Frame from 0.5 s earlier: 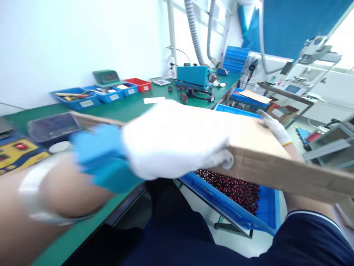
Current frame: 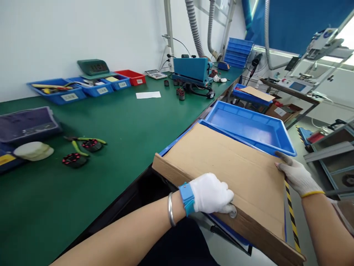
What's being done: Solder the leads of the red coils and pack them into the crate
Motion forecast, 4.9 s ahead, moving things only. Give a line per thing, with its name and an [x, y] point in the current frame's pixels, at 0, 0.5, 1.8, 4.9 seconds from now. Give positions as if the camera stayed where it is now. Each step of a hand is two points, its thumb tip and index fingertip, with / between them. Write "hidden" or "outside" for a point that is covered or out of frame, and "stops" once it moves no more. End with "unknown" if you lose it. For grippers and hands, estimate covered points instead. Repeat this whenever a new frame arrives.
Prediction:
brown cardboard sheet: [227, 177] [229, 175] [163, 144] hidden
left hand: [238, 219]/[224, 200] [227, 203]/[215, 187] [54, 218]/[61, 227] unknown

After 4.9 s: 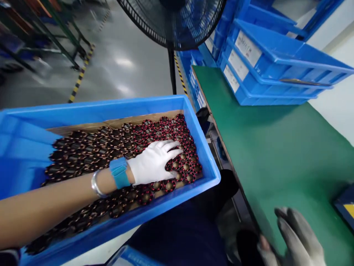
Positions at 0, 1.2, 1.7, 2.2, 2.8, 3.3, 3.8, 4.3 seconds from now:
left hand: [177, 174]/[181, 150] [191, 151]/[189, 151] [194, 165]/[192, 152] [191, 177]/[194, 159] [180, 177]/[192, 161] [179, 173]/[191, 162] [179, 176]/[192, 161] [176, 174]/[191, 160]

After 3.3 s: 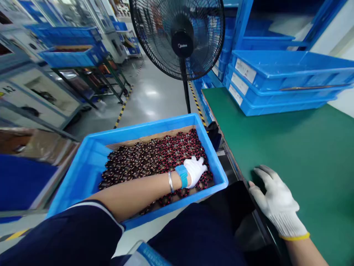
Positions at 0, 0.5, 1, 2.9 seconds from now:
handful of red coils: [202, 168] [201, 166] [199, 166] [310, 170]
left hand: [192, 180]/[203, 170] [192, 183]/[204, 169] [190, 180]/[203, 168] [300, 173]/[317, 171]
right hand: [251, 182]/[255, 169] [252, 186]/[256, 173] [253, 187]/[256, 173] [334, 199]/[352, 192]

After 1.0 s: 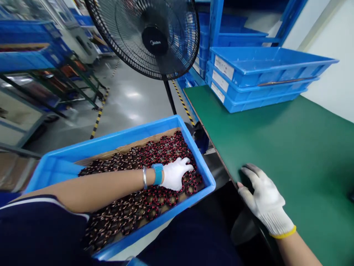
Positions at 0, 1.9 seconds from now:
handful of red coils: [187, 170] [290, 159]
left hand: [178, 187]/[191, 171] [282, 163]/[295, 159]
right hand: [240, 184]/[242, 170] [311, 184]/[325, 175]

